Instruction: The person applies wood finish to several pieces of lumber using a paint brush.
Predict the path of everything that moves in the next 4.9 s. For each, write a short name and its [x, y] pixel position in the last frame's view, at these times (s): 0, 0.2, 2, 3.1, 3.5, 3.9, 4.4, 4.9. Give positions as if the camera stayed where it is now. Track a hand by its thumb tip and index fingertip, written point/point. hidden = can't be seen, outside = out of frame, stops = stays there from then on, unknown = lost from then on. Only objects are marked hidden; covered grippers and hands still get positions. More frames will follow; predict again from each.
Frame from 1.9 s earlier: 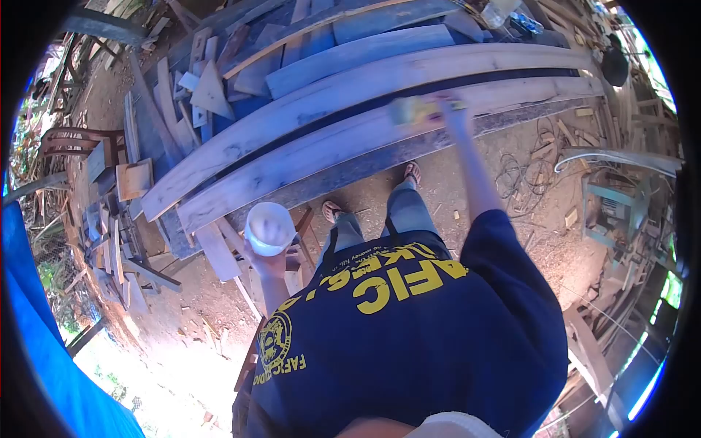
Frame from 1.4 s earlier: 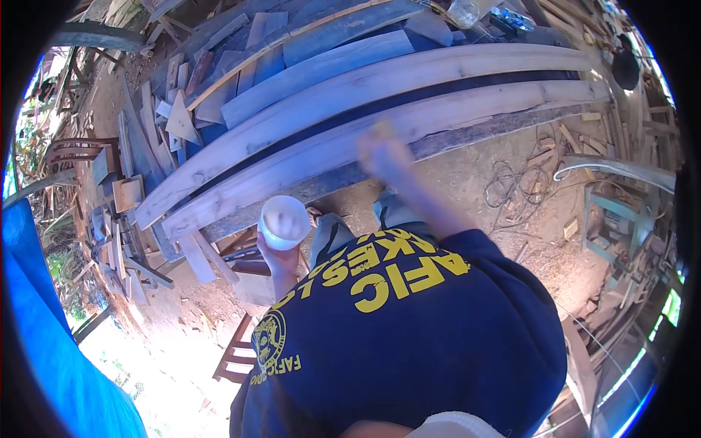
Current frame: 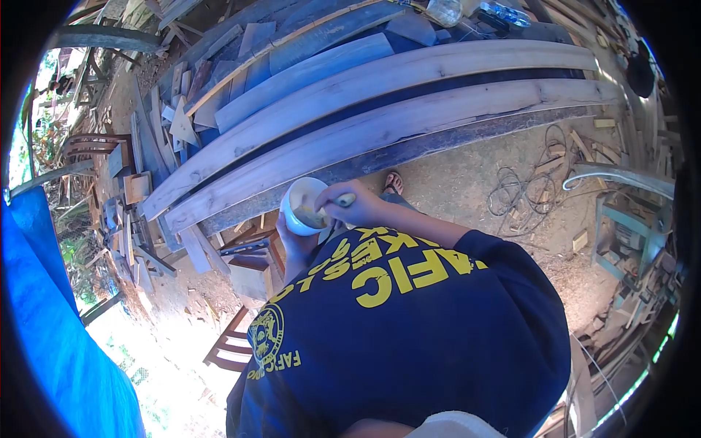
white plastic cup: [306, 206] [294, 209] [313, 208] [237, 225] [289, 200] [369, 185] [340, 176] [310, 179]
yellow-handled paint brush: [325, 208] [325, 171] [332, 148] [340, 145] [354, 143] [400, 162] [369, 170] [508, 96]
left hand: [276, 213]/[300, 193] [267, 218]/[281, 198] [287, 213]/[296, 197] [218, 229]/[230, 216] [268, 203]/[274, 189] [334, 188]/[352, 165] [308, 179]/[322, 158] [286, 186]/[294, 173]
right hand: [326, 209]/[319, 213] [348, 156]/[338, 158] [340, 144]/[336, 141] [352, 143]/[351, 138] [344, 161]/[344, 160] [402, 154]/[393, 159] [375, 162]/[366, 168] [525, 88]/[520, 86]

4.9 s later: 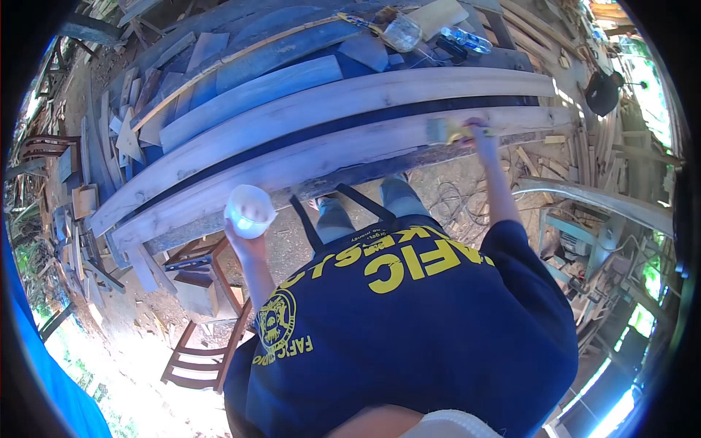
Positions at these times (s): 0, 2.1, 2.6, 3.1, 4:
white plastic cup: [250, 211] [433, 223] [453, 222] [488, 188] [518, 166]
yellow-handled paint brush: [453, 130] [480, 145] [529, 131] [531, 135] [546, 128]
left hand: [226, 220]/[234, 204] [421, 233]/[414, 214] [449, 229]/[436, 217] [486, 190]/[474, 180] [519, 162]/[509, 157]
right hand: [472, 124]/[467, 121] [473, 158]/[474, 155] [539, 125]/[535, 124] [526, 144]/[527, 138] [545, 128]/[545, 122]

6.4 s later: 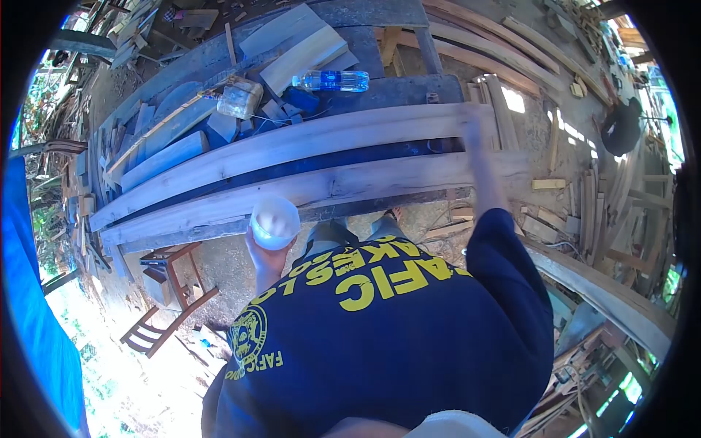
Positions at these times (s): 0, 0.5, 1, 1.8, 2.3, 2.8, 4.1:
white plastic cup: [274, 222] [240, 215] [235, 214] [225, 245] [229, 287] [213, 286] [167, 232]
yellow-handled paint brush: [469, 114] [345, 128] [264, 145] [412, 129] [380, 137] [251, 162] [235, 160]
left hand: [247, 228]/[265, 214] [216, 226]/[230, 208] [210, 221]/[228, 206] [206, 256]/[218, 239] [211, 298]/[219, 282] [198, 296]/[207, 281] [150, 239]/[163, 227]
right hand: [463, 110]/[460, 107] [353, 124]/[350, 120] [263, 145]/[268, 145] [403, 118]/[403, 114] [391, 126]/[390, 124] [245, 159]/[245, 156] [240, 153]/[237, 152]

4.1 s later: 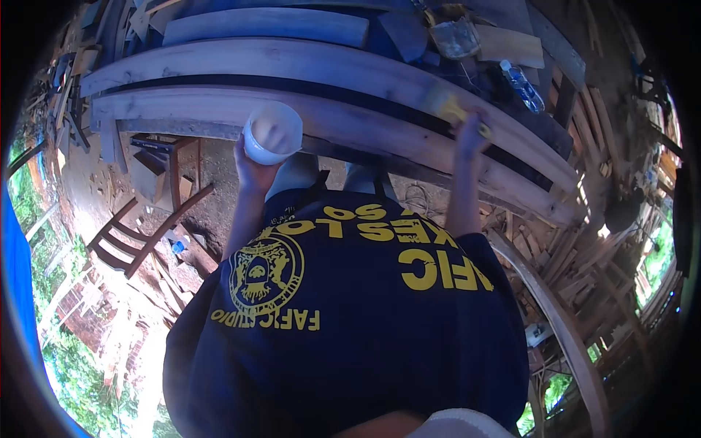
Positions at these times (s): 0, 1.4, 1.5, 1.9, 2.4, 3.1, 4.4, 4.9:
white plastic cup: [273, 132] [222, 114] [222, 117] [223, 128] [205, 132] [145, 120] [140, 147] [141, 162]
yellow-handled paint brush: [455, 109] [393, 97] [347, 87] [362, 96] [384, 95] [129, 124] [140, 61] [308, 70]
left hand: [238, 135]/[260, 120] [187, 114]/[213, 102] [190, 118]/[216, 105] [190, 129]/[214, 115] [176, 132]/[200, 118] [125, 115]/[150, 97] [119, 152]/[137, 135] [123, 172]/[137, 152]
right hand: [470, 112]/[467, 108] [385, 97]/[388, 93] [332, 97]/[333, 92] [386, 105]/[383, 98] [377, 90]/[382, 87] [133, 128]/[129, 130] [142, 60]/[141, 58] [326, 62]/[324, 60]

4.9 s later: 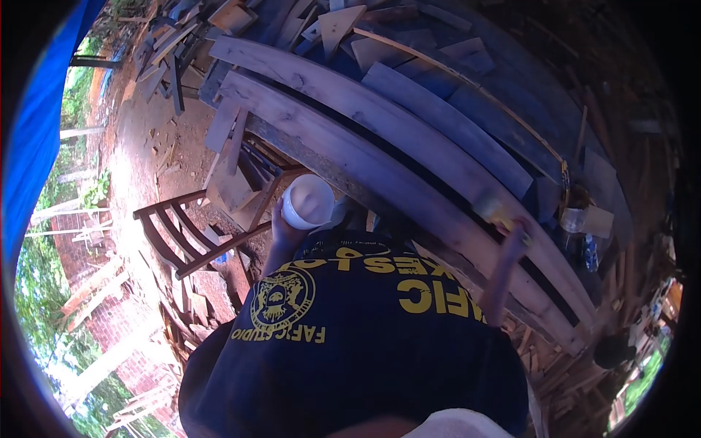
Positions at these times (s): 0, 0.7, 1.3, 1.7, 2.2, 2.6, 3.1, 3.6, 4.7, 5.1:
white plastic cup: [308, 203] [316, 202] [313, 188] [256, 158] [203, 155] [208, 135] [268, 95] [304, 123] [326, 41] [321, 44]
yellow-handled paint brush: [501, 217] [420, 125] [552, 247] [349, 104] [202, 51] [271, 50] [321, 133] [301, 144] [378, 176] [384, 210]
left hand: [278, 199]/[303, 187] [283, 198]/[308, 186] [284, 178]/[311, 171] [231, 150]/[255, 142] [183, 157]/[200, 148] [184, 139]/[208, 132] [245, 88]/[280, 78] [280, 120]/[319, 107] [335, 62]/[330, 30] [385, 85]/[391, 63]
right hand: [517, 221]/[516, 217] [430, 122]/[428, 120] [555, 248]/[556, 246] [346, 104]/[353, 98] [199, 50]/[200, 50] [282, 46]/[279, 48] [340, 148]/[336, 141] [308, 144]/[304, 137] [385, 185]/[383, 177] [386, 216]/[388, 209]

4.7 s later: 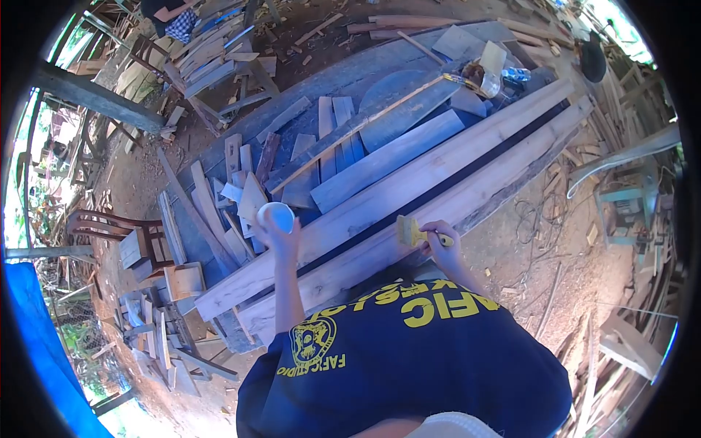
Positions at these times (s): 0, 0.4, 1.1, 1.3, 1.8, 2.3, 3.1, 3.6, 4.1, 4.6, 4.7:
yellow-handled paint brush: [421, 234] [448, 240] [500, 212] [504, 193] [422, 183] [334, 243] [385, 234] [423, 181] [424, 228] [446, 252] [454, 257]
short curved wooden board: [390, 160] [392, 156] [373, 160] [364, 192] [339, 267] [321, 279] [351, 265] [346, 252] [355, 255] [401, 236] [403, 236]
left hand: [299, 223]/[269, 211] [337, 195]/[319, 181] [343, 161]/[332, 162] [323, 211]/[313, 210] [243, 321]/[250, 320] [229, 334]/[248, 315] [262, 314]/[286, 292] [256, 340]/[263, 289] [269, 349]/[255, 287] [332, 326]/[300, 270] [330, 326]/[302, 267]
right hand: [430, 232]/[423, 230] [453, 241]/[448, 238] [513, 215]/[508, 208] [514, 200]/[511, 193] [424, 185]/[419, 180] [344, 210]/[339, 215] [363, 213]/[361, 212] [445, 165]/[439, 164] [451, 205]/[445, 210] [442, 243]/[436, 241] [459, 247]/[454, 245]

